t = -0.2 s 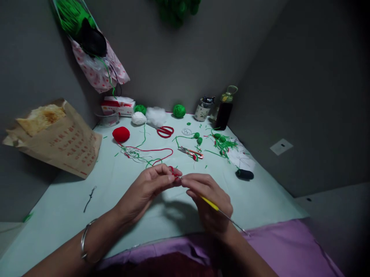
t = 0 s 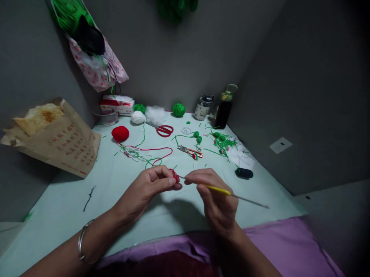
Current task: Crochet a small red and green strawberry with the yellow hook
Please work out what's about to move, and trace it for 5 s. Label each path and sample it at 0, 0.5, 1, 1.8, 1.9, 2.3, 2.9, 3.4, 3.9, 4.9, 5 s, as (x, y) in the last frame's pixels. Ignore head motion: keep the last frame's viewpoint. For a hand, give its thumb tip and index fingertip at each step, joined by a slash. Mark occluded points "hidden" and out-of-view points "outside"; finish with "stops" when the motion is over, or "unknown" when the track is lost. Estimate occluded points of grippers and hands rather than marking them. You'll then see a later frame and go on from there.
yellow crochet hook: (219, 190) (203, 176) (215, 181) (225, 193) (224, 201) (229, 203) (219, 205) (217, 185) (215, 193) (217, 199) (224, 185)
red yarn crochet piece: (176, 178) (179, 184) (187, 185) (187, 187) (183, 192) (187, 186) (184, 187) (179, 186) (180, 185) (181, 186) (176, 184)
left hand: (179, 178)/(174, 183) (182, 186)/(180, 191) (162, 167)/(166, 181) (156, 155)/(179, 163) (153, 145)/(175, 160) (184, 178)/(192, 175) (188, 186)/(184, 163) (185, 183)/(184, 164) (184, 181)/(182, 167) (183, 186)/(186, 171) (180, 184)/(184, 170)
right hand: (197, 185)/(187, 180) (196, 177)/(192, 176) (198, 181)/(194, 178) (199, 186)/(195, 184) (195, 194)/(191, 192) (200, 192)/(196, 190) (192, 192)/(185, 186) (198, 182)/(193, 181) (190, 187)/(185, 186) (195, 189)/(189, 183) (202, 182)/(196, 182)

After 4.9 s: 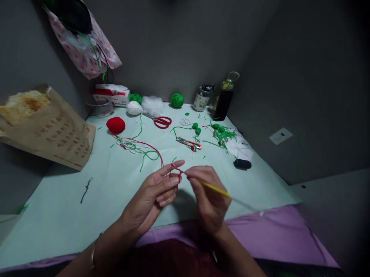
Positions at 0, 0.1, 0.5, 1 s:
yellow crochet hook: (216, 189) (224, 175) (216, 191) (194, 214)
left hand: (181, 176)/(184, 162) (178, 175)/(182, 160) (184, 178)/(183, 162) (180, 175)/(178, 157)
right hand: (193, 179)/(187, 174) (201, 172)/(194, 173) (189, 178)/(182, 173) (183, 190)/(174, 182)

